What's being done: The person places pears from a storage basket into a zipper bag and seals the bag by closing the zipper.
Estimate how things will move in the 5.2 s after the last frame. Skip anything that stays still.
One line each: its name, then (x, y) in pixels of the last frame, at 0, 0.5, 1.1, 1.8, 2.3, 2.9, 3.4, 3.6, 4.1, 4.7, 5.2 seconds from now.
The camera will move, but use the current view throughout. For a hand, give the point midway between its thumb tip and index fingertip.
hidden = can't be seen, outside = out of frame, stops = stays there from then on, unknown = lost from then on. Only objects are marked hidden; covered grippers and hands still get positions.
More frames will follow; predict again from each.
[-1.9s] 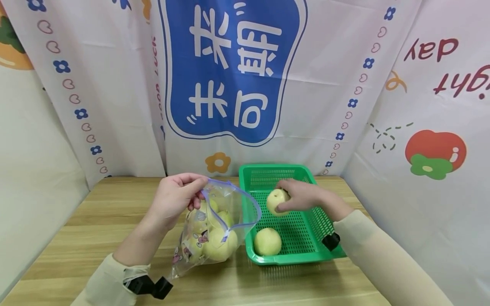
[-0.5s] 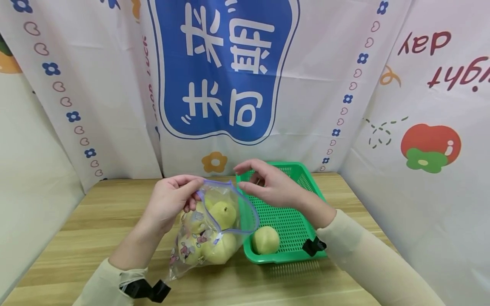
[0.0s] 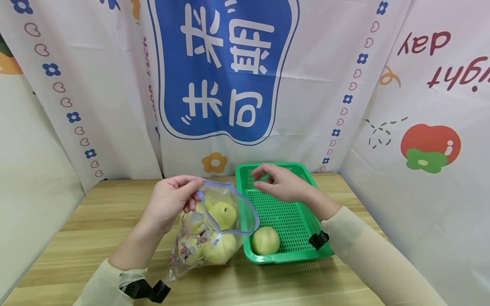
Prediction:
clear zipper bag with purple seal: (211, 227) (211, 227) (210, 227) (210, 228) (210, 233) (209, 229) (212, 228) (217, 223) (212, 227) (190, 209) (195, 205)
pale yellow pear: (266, 241) (266, 241) (272, 244) (269, 196) (225, 199) (203, 218) hidden hidden hidden hidden hidden
left hand: (198, 183) (198, 183) (198, 183) (200, 184) (200, 186) (199, 188) (198, 195) (209, 245) (200, 278) (131, 209) (136, 177)
right hand: (246, 181) (252, 215) (260, 241) (259, 193) (222, 192) (230, 182) (230, 182) (234, 181) (237, 181) (234, 173) (242, 174)

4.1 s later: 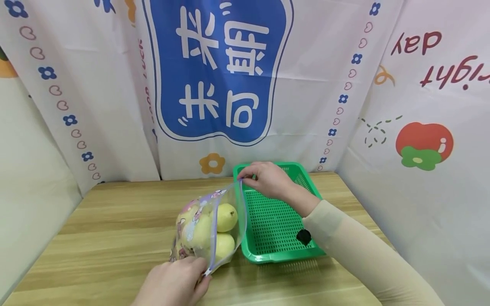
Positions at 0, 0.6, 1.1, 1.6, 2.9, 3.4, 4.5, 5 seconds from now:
clear zipper bag with purple seal: (210, 228) (187, 210) (193, 206) (195, 207) (202, 213) (202, 215) (194, 215) (194, 215)
left hand: (198, 278) (129, 210) (133, 179) (146, 177) (172, 174) (167, 176) (134, 182) (132, 185)
right hand: (234, 181) (230, 173) (239, 174) (237, 177) (177, 173) (181, 177) (228, 175) (237, 174)

